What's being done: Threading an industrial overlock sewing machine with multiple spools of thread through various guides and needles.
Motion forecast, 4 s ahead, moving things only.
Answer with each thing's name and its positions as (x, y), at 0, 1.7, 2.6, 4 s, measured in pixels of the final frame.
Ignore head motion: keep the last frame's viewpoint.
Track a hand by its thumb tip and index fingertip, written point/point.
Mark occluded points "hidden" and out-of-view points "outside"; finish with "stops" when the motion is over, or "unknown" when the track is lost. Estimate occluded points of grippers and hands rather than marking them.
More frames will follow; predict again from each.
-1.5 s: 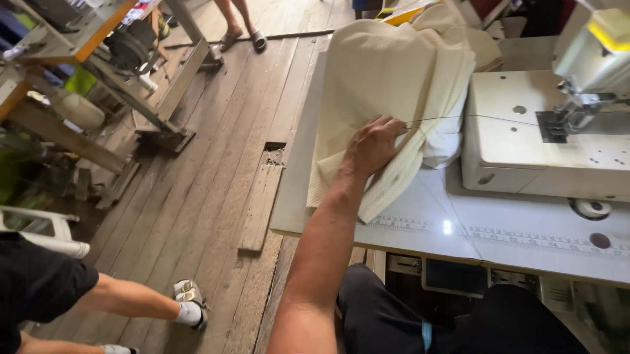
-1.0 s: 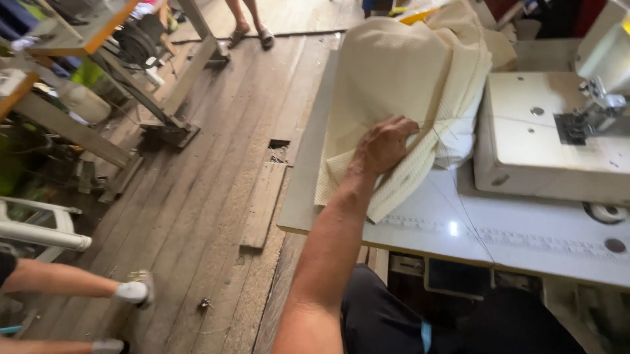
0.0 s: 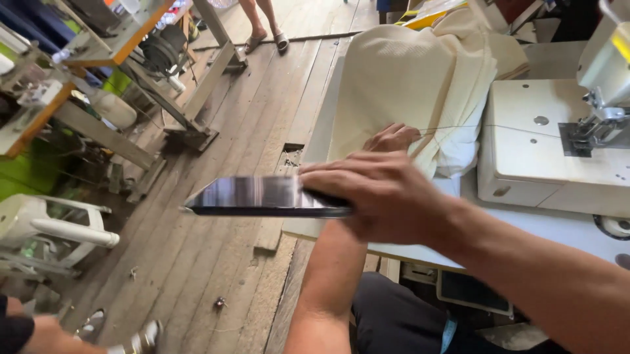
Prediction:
long dark thread: (472, 126) (458, 133) hidden (483, 119)
left hand: (412, 160)/(415, 148) (413, 124)/(417, 131) (507, 107)/(501, 109) (446, 101)/(428, 97)

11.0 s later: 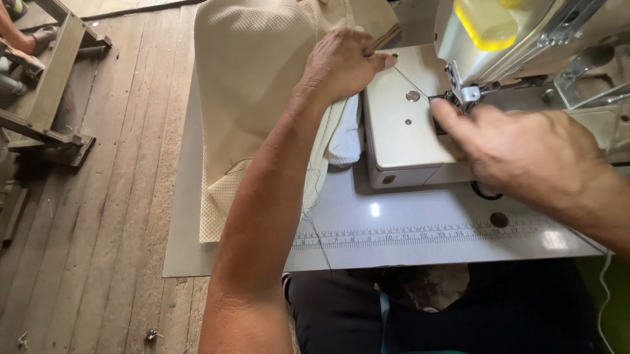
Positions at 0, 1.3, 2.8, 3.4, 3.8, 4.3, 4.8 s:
long dark thread: (411, 82) (415, 82) (356, 69) (299, 99) (319, 131) (316, 97) (253, 138)
left hand: (392, 59)/(357, 67) (385, 60)/(392, 67) (305, 23)/(294, 39) (201, 85)/(189, 99) (296, 84)/(294, 57) (305, 97)/(302, 98) (359, 99)/(360, 96)
right hand: (465, 135)/(446, 112) (486, 126)/(473, 125) (470, 218)/(467, 217) (465, 218)/(462, 218) stops

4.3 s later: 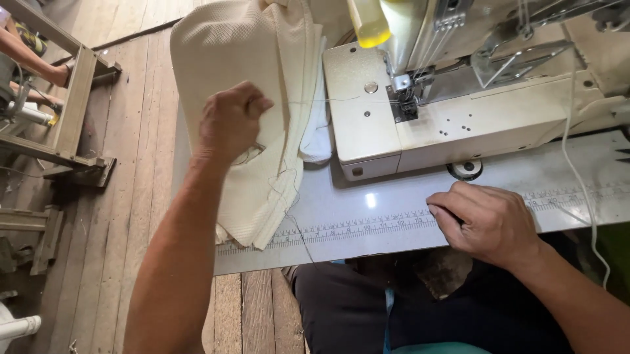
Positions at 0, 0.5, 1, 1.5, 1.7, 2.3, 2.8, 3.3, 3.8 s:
red-handled thread snips: outside outside outside outside outside outside outside (626, 172) (453, 214)
long dark thread: (281, 102) (229, 148) stops
left hand: (270, 104)/(268, 105) (311, 102)/(312, 99) (409, 101)/(396, 105) (387, 110)/(382, 115) (377, 145)/(385, 150) (419, 176)/(441, 177) (410, 183)/(414, 188) (424, 195)/(411, 213) (419, 198)/(413, 216)
right hand: (435, 204)/(432, 204) (432, 206)/(429, 206) (433, 207)/(432, 207) (434, 207)/(431, 208) (444, 206)/(436, 201) (449, 222)/(448, 227) outside (629, 175)/(615, 162) (440, 232)/(444, 215)

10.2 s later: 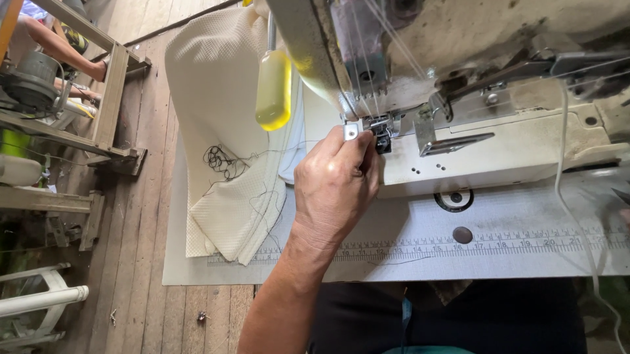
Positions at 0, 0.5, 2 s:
red-handled thread snips: hidden (596, 225) (507, 213)
left hand: (364, 145)/(369, 142) (375, 135)/(363, 154) (391, 155)/(388, 150)

